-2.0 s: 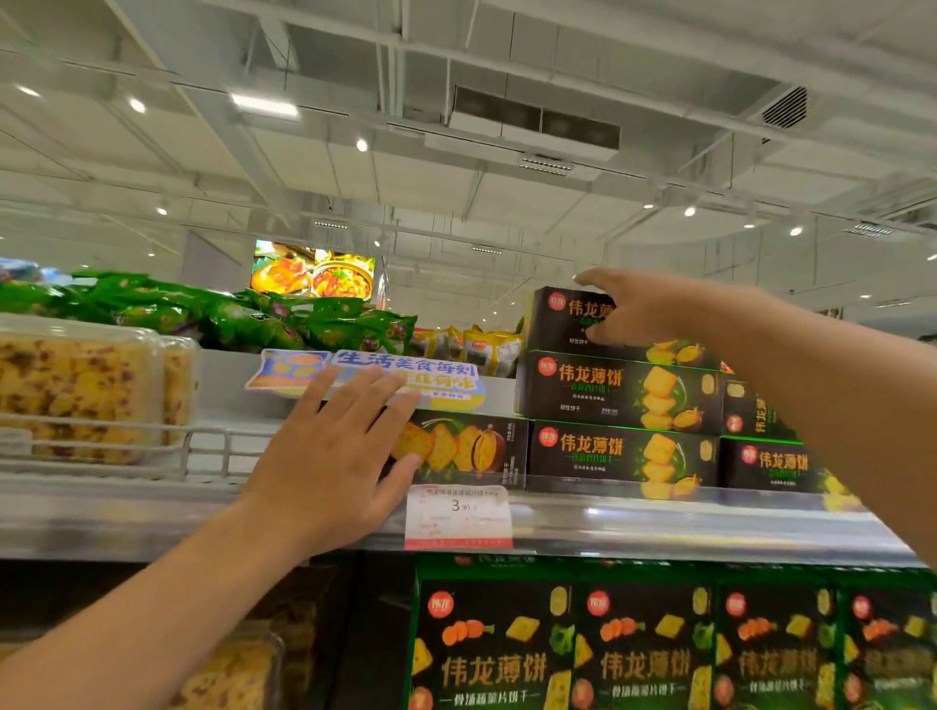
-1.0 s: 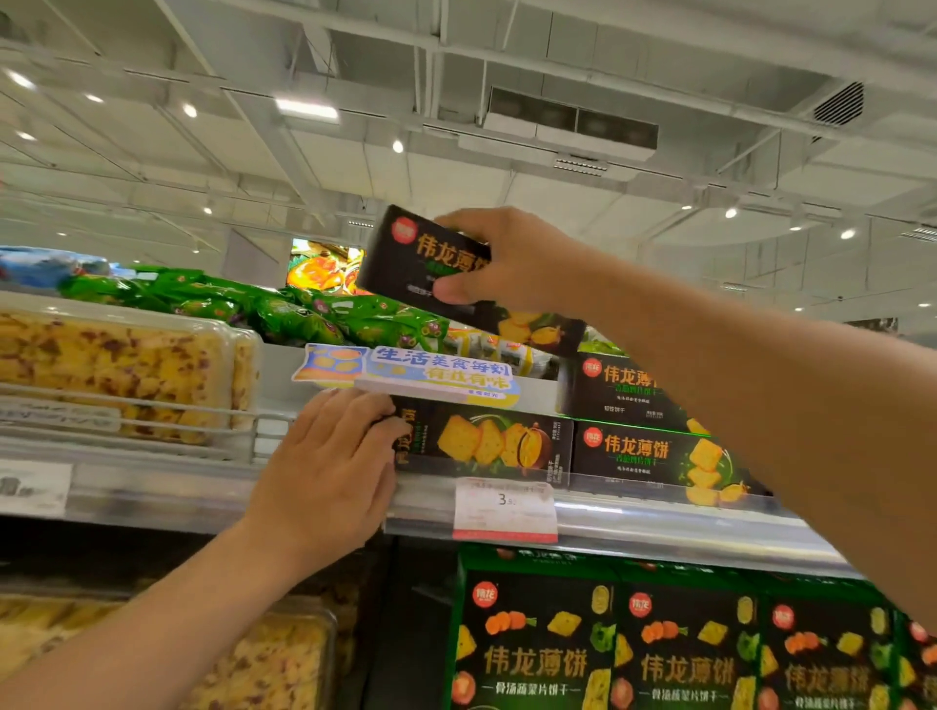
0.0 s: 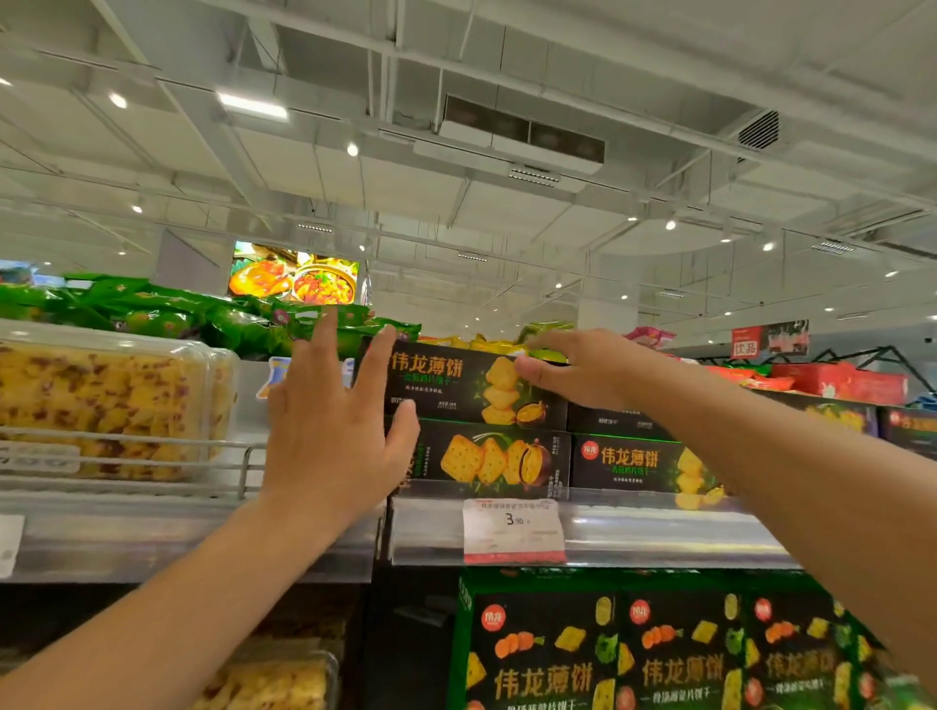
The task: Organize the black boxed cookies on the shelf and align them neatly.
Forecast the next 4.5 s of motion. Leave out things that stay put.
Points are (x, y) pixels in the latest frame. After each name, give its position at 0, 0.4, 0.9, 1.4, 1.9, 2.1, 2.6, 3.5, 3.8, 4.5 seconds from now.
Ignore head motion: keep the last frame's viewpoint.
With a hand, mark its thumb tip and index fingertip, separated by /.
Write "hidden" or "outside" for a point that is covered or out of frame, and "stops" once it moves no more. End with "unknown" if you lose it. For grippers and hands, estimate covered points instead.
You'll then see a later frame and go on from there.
left hand: (400, 400)/(382, 335) (414, 424)/(391, 362) (413, 422)/(383, 365) (627, 611)/(621, 579) outside outside outside outside outside outside
right hand: (513, 362)/(522, 339) (538, 364)/(550, 376) (540, 369)/(559, 388) (813, 547)/(781, 480) outside outside outside outside outside outside

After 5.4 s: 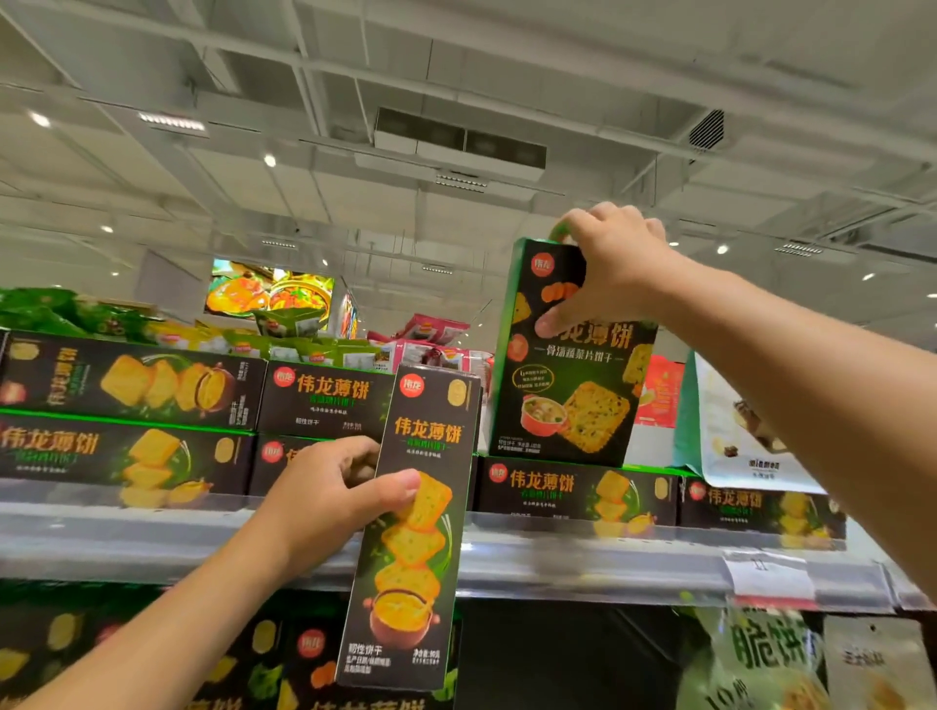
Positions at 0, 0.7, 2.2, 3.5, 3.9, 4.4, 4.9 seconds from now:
slim black cracker box: (411, 527) (446, 518) (469, 519) (596, 399) (579, 423) stops
large black and green vegetable cracker box: (574, 356) (684, 499) outside (532, 699) stops
left hand: (417, 476)/(414, 473) (450, 494)/(445, 472) (464, 517)/(439, 489) (480, 522)/(486, 517) (480, 522)/(490, 519) (471, 526)/(483, 520) (445, 398)/(428, 368)
right hand: (530, 325)/(552, 242) (693, 491)/(681, 341) (504, 635)/(497, 589) (608, 388)/(581, 362) (591, 408)/(564, 385) (589, 410)/(565, 390) (583, 407)/(560, 392)

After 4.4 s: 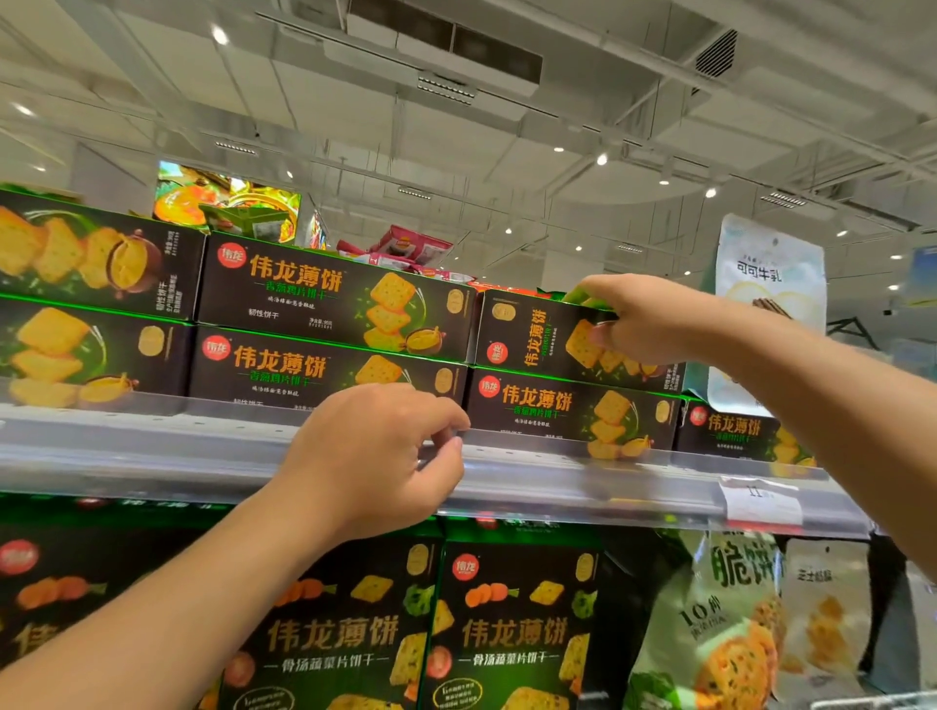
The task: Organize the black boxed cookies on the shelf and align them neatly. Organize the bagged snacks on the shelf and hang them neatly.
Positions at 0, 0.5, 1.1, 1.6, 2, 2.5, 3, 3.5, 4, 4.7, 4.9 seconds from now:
white and blue chocolate cookie pouch: (769, 312) (769, 312) (769, 312) (769, 312) (769, 312) (769, 312) (765, 321) (774, 321) outside (863, 393) (849, 397)
left hand: (459, 443)/(472, 438) (431, 301)/(411, 266) (427, 297)/(409, 285) (617, 489)/(613, 431) (743, 504)/(714, 455) (759, 496)/(718, 471) (762, 483)/(733, 483) (772, 486)/(743, 482) outside/(877, 305) (883, 401)/(845, 364) (868, 402)/(829, 373)
right hand: (592, 327)/(566, 304) (586, 324)/(561, 307) (585, 329)/(564, 318) (695, 468)/(669, 417) (779, 517)/(754, 469) (779, 526)/(757, 473) (803, 361)/(792, 331) (798, 368)/(791, 343) outside (898, 434)/(889, 407) (889, 440)/(881, 413)

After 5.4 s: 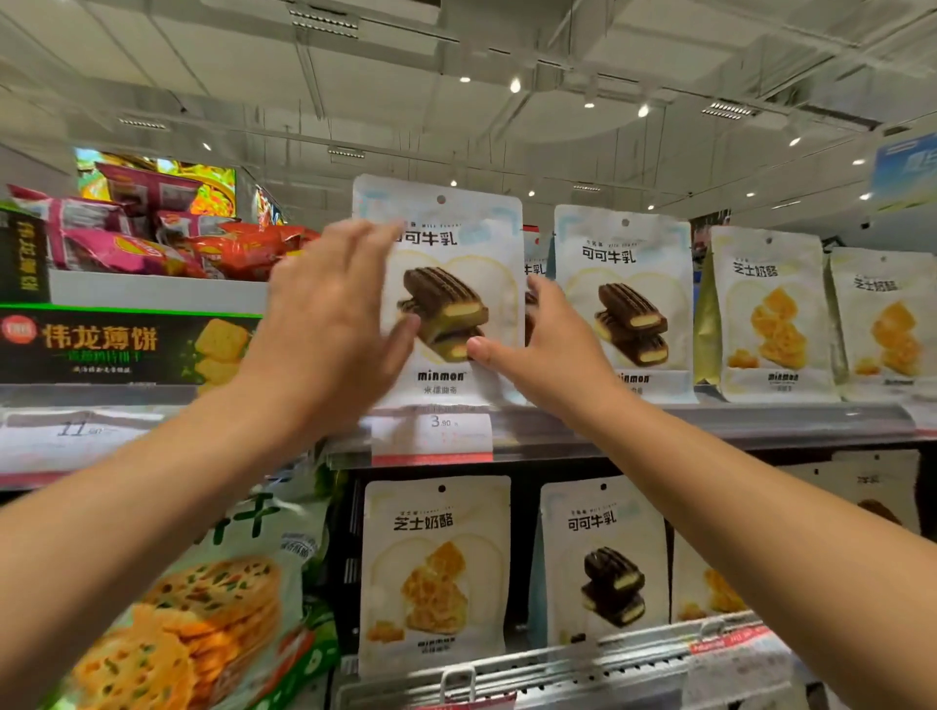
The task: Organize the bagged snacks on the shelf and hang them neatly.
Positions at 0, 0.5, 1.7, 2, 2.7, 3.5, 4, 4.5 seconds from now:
white and yellow cheese cookie pouch: (435, 575) (435, 575) (438, 609) (466, 565) outside outside outside outside
white and blue chocolate cookie pouch: (878, 495) (878, 495) (878, 495) (878, 495) (878, 495) (878, 495) (878, 495) (913, 515)
left hand: (416, 314)/(393, 230) (414, 457)/(431, 406) (398, 564)/(412, 557) (431, 588)/(416, 506) outside outside (929, 484)/(899, 426) (911, 467)/(884, 458)
right hand: (468, 342)/(520, 274) (505, 442)/(489, 396) (475, 578)/(488, 513) (520, 517)/(519, 518) outside outside outside outside

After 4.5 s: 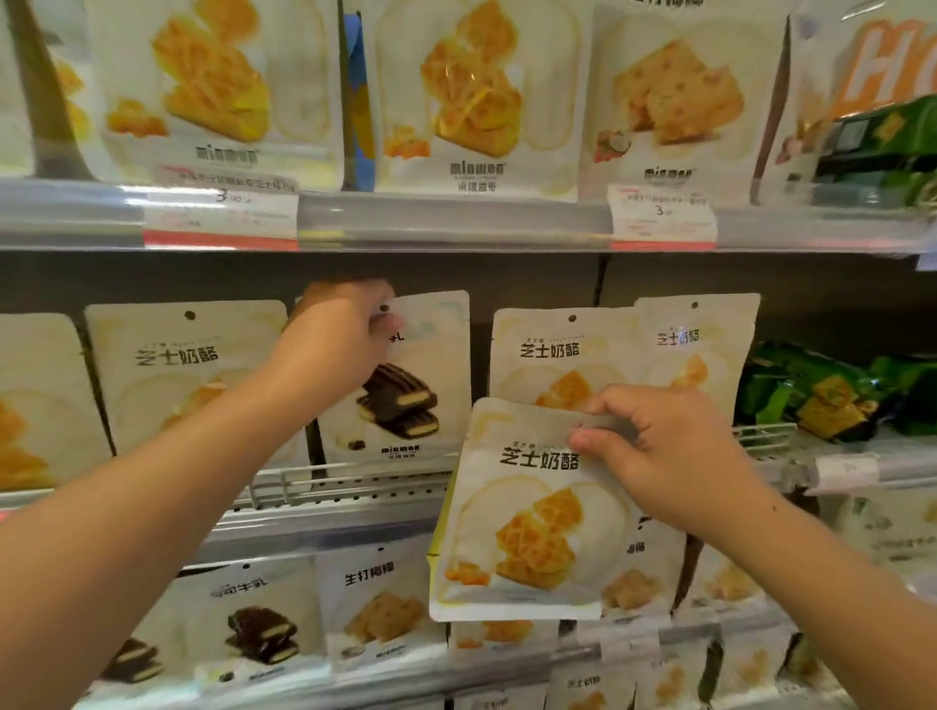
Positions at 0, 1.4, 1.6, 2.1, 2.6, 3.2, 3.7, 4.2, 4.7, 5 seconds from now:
white and yellow cheese cookie pouch: (534, 512) (375, 386) (378, 373) (387, 358) (391, 395) (353, 406) (353, 406) hidden hidden hidden
white and blue chocolate cookie pouch: (395, 381) (88, 623) (70, 638) (114, 623) (143, 620) (146, 617) outside outside outside outside
left hand: (398, 312)/(390, 302) (72, 488)/(64, 509) (62, 506)/(40, 540) (103, 490)/(101, 509) (140, 491)/(134, 510) (144, 489)/(140, 515) outside outside outside outside
right hand: (567, 434)/(580, 444) (415, 296)/(411, 297) (410, 282)/(428, 285) (409, 273)/(419, 269) (397, 319)/(409, 309) (346, 375)/(342, 322) outside/(15, 709) outside outside outside

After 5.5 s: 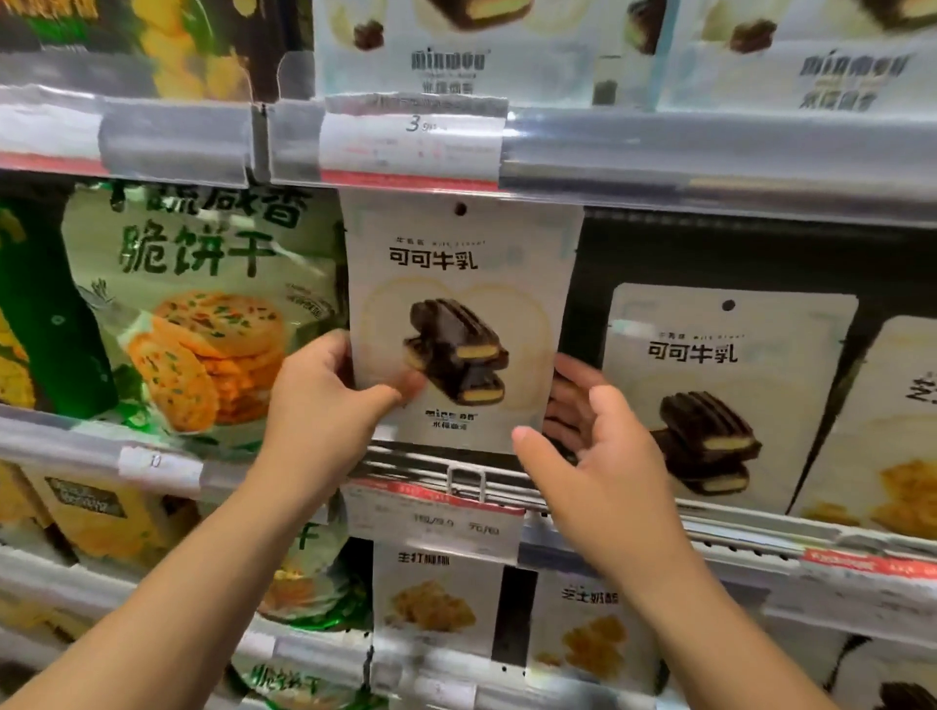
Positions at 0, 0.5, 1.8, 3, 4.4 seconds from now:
white and blue chocolate cookie pouch: (457, 325) (460, 365) (448, 390) (448, 390) hidden
white coconut cookie pouch: (435, 597) (435, 597) (433, 593) outside outside
left hand: (419, 386)/(397, 357) (426, 419)/(410, 389) (398, 590)/(381, 552) (470, 642)/(465, 635) outside
right hand: (509, 432)/(542, 356) (483, 454)/(515, 421) (497, 538)/(512, 466) (550, 701)/(558, 707) outside

